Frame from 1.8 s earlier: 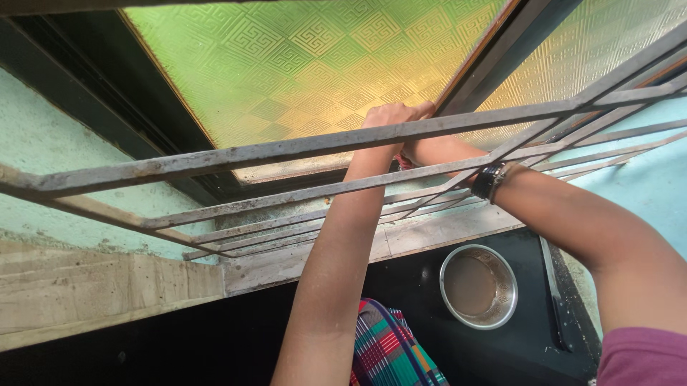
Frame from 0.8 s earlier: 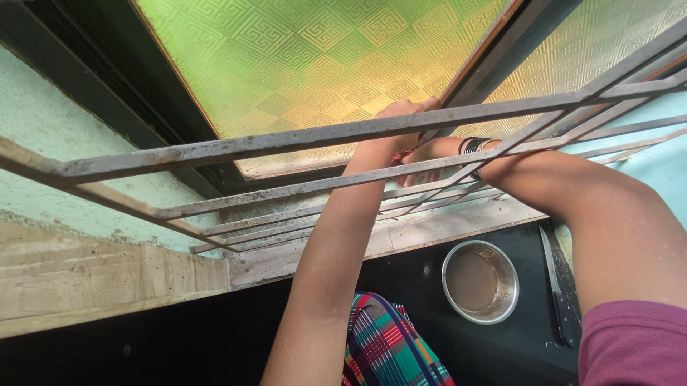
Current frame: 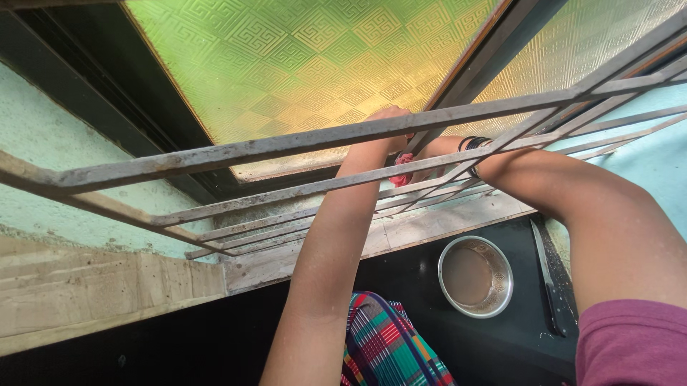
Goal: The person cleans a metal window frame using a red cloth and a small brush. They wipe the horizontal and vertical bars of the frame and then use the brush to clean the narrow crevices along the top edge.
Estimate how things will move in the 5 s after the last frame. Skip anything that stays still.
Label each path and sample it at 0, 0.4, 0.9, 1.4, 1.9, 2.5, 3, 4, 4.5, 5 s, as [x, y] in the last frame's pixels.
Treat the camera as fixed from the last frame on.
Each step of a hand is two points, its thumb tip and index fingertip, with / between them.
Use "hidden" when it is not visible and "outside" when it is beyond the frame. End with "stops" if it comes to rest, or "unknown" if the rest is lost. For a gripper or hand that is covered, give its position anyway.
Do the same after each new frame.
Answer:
red cloth: [403, 169] [396, 172] [396, 176] [411, 164] [413, 164] [401, 166] [391, 177] [393, 173] [407, 165] [431, 136]
left hand: [399, 139]/[408, 137] [397, 147]/[412, 132] [393, 128]/[402, 116] [392, 128]/[401, 113] [396, 134]/[405, 116] [396, 136]/[406, 114] [395, 137]/[405, 112] [394, 139]/[405, 107] [396, 140]/[407, 104] [397, 149]/[409, 121]
right hand: [407, 185]/[408, 180] [402, 180]/[405, 176] [395, 180]/[401, 174] [424, 152]/[417, 140] [437, 202]/[438, 193] [392, 168]/[389, 170] [386, 164]/[388, 163] [399, 164]/[399, 162] [414, 160]/[417, 156] [431, 134]/[436, 132]

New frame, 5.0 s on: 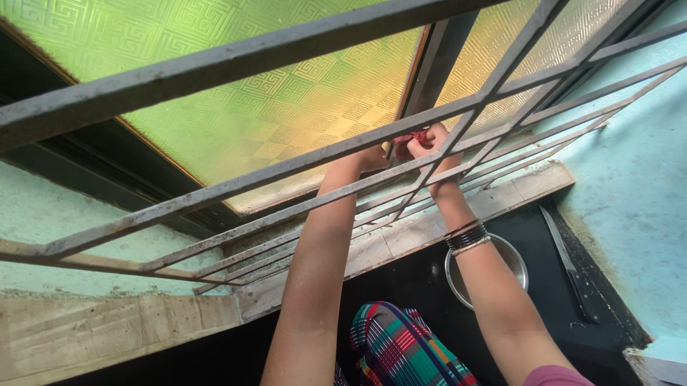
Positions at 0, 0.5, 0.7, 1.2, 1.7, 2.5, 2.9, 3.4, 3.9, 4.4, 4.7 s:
red cloth: [411, 143] [398, 182] [392, 183] [383, 179] [372, 175] [375, 188] [376, 194] [318, 217] [302, 231] [301, 219] [294, 223]
left hand: [383, 160]/[390, 132] [380, 152]/[381, 131] [382, 152]/[383, 132] [397, 187]/[396, 175] [383, 191]/[377, 189] [379, 183]/[377, 168] [367, 186]/[364, 177] [308, 202]/[303, 203] [304, 230]/[296, 228] [295, 208]/[288, 221] [283, 218]/[274, 204]
right hand: [411, 141]/[415, 138] [401, 172]/[406, 170] [401, 177]/[405, 174] [393, 177]/[390, 177] [384, 183]/[374, 175] [406, 162]/[403, 156] [405, 160]/[403, 158] [408, 164]/[405, 160] [410, 161]/[407, 158] [428, 167]/[426, 166] [400, 230]/[399, 226]

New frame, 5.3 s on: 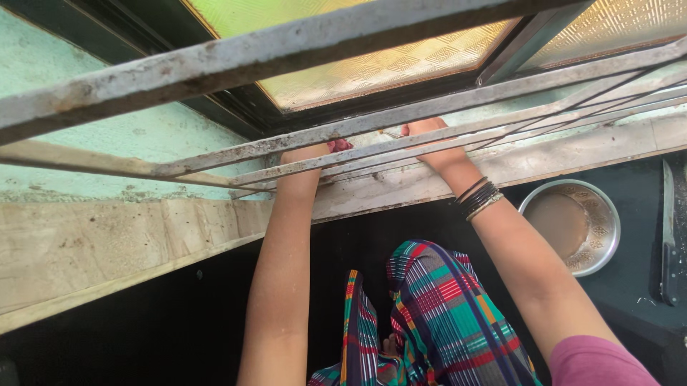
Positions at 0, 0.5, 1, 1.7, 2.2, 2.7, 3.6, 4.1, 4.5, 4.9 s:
small thin brush: [397, 135] [404, 119] [397, 111] [387, 100] [347, 92] [324, 91] [311, 95] [303, 101] [306, 94] [320, 91]
left hand: [332, 128]/[323, 121] [332, 131]/[329, 135] [341, 152]/[323, 136] [326, 153]/[323, 158] [320, 143]/[335, 127] [303, 124]/[308, 123] [283, 122]/[281, 118] [276, 124]/[277, 114] [279, 118]/[284, 118] [282, 119]/[291, 117]
right hand: [407, 135]/[409, 131] [411, 122]/[415, 117] [413, 124]/[414, 121] [397, 110]/[401, 105] [374, 109]/[360, 102] [337, 110]/[322, 103] [305, 106]/[300, 103] [300, 110]/[298, 107] [306, 103]/[306, 102] [319, 99]/[318, 102]

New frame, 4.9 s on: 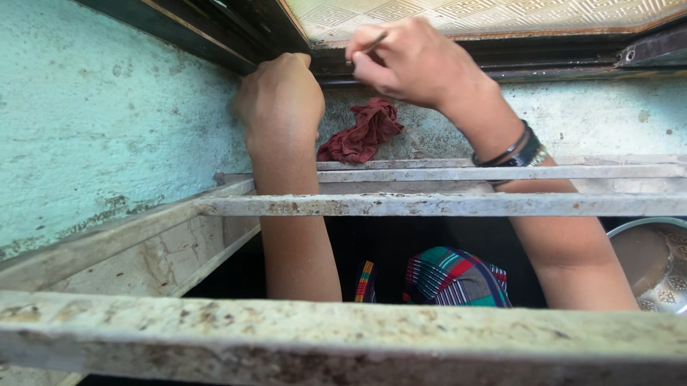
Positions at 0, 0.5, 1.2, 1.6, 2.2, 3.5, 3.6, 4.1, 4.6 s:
small thin brush: [368, 47] [406, 42] [407, 51] [422, 50] [425, 51] [432, 50] [432, 54] [453, 51] [483, 55]
left hand: [291, 79]/[305, 76] [302, 76]/[309, 69] [318, 79]/[317, 76] [315, 77]/[322, 73] [368, 88]/[366, 88] [368, 90]/[363, 93] [363, 87]/[361, 86] [367, 60]/[371, 63] [369, 51]/[375, 54]
right hand: [357, 55]/[354, 59] [388, 53]/[382, 52] [398, 60]/[389, 57] [408, 56]/[401, 56] [410, 57]/[405, 52] [417, 55]/[409, 51] [419, 52]/[410, 49] [437, 50]/[429, 56] [466, 54]/[456, 51]

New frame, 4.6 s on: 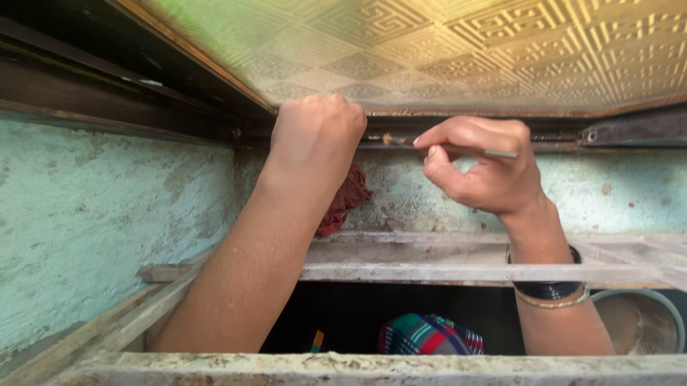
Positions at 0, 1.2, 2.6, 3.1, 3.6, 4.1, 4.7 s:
small thin brush: [451, 147] [482, 140] [579, 134] [583, 121] [609, 130] [634, 142] [620, 151]
left hand: [335, 127]/[341, 131] [334, 122]/[339, 129] [340, 128]/[343, 132] [341, 128]/[346, 129] [340, 135]/[347, 135] [338, 140]/[344, 138] [340, 143]/[346, 142]
right hand: [434, 145]/[423, 141] [465, 137]/[457, 135] [552, 125]/[549, 122] [561, 122]/[554, 122] [590, 125]/[578, 124] [613, 128]/[600, 131] [608, 137]/[593, 140]

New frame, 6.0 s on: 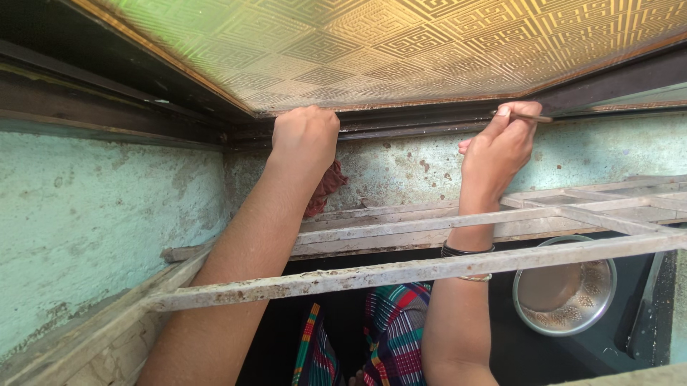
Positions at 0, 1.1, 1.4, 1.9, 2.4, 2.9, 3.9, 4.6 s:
small thin brush: [522, 117] [510, 121] [453, 116] [397, 120] [394, 120] [375, 120] [378, 118] [389, 115]
left hand: [317, 138]/[322, 138] [308, 136]/[312, 133] [309, 138]/[311, 135] [309, 145]/[309, 139] [310, 142]/[313, 139] [313, 143]/[313, 139] [306, 141]/[307, 135] [310, 143]/[313, 136]
right hand: [511, 108]/[508, 112] [488, 111]/[482, 117] [436, 108]/[430, 115] [377, 114]/[377, 120] [373, 115]/[373, 119] [357, 117]/[360, 120] [355, 116]/[357, 119] [368, 112]/[370, 116]

